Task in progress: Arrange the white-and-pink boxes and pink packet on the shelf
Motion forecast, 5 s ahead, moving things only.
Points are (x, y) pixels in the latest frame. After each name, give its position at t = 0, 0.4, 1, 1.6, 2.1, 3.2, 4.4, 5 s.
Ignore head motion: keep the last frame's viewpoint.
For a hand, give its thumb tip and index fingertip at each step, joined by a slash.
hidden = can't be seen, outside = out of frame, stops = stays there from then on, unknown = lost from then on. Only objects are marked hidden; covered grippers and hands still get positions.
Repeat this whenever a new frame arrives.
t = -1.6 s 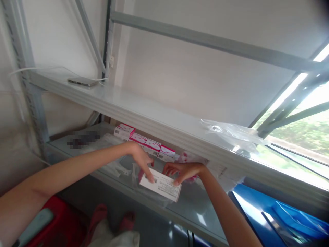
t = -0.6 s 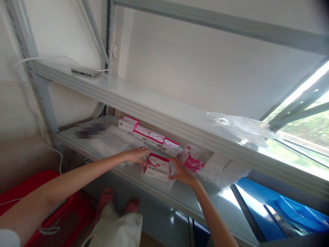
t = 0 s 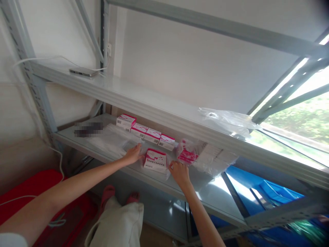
clear plastic bag: (155, 167) (155, 167) (155, 165) (153, 164) (157, 160) (161, 166) (156, 167) (155, 166)
left hand: (143, 156)/(143, 148) (140, 155)/(141, 155) (142, 152)/(143, 147) (143, 148)/(144, 143) (149, 138)/(150, 133) (160, 149)/(161, 149) (162, 152)/(163, 154) (150, 150)/(152, 153)
right hand: (171, 164)/(172, 166) (170, 167)/(171, 168) (171, 166)/(172, 170) (171, 158)/(167, 155) (180, 149)/(178, 146) (165, 147)/(159, 150) (166, 156)/(163, 155) (165, 179)/(162, 180)

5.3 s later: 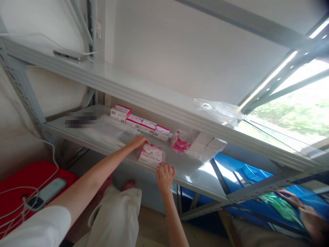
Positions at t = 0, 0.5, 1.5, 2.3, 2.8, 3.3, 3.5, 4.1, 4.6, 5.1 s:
white-and-pink box: (152, 155) (152, 154) (150, 153) (186, 142) (188, 141) (187, 141) (187, 141) (186, 141) stops
clear plastic bag: (152, 153) (152, 152) (149, 150) (184, 143) stops
left hand: (145, 142)/(148, 144) (137, 146)/(140, 147) (142, 159)/(144, 149) (180, 143)/(180, 134) (176, 148)/(184, 140) (178, 144)/(180, 139) (178, 145)/(182, 141) (174, 146)/(179, 139) (176, 148)/(180, 139) (177, 149)/(180, 139)
right hand: (159, 167)/(158, 168) (160, 167)/(166, 146) (152, 163)/(152, 160) (194, 144)/(196, 139) (187, 150)/(193, 145) (187, 149)/(193, 143) (187, 149)/(192, 144) (185, 149)/(192, 143) (186, 151)/(192, 144) (188, 151)/(193, 144)

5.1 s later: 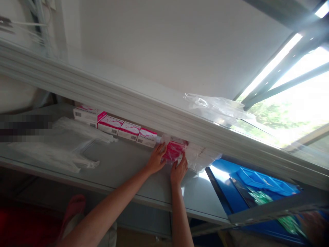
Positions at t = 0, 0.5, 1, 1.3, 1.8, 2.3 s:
left hand: (165, 160)/(168, 147) (166, 163)/(168, 146) (168, 165)/(168, 146) (165, 161)/(163, 143) (107, 169)/(106, 169) (61, 158)/(65, 156)
right hand: (178, 162)/(184, 152) (176, 161)/(183, 152) (174, 160)/(183, 152) (176, 161)/(187, 153) (183, 166)/(191, 161) (174, 175)/(175, 170)

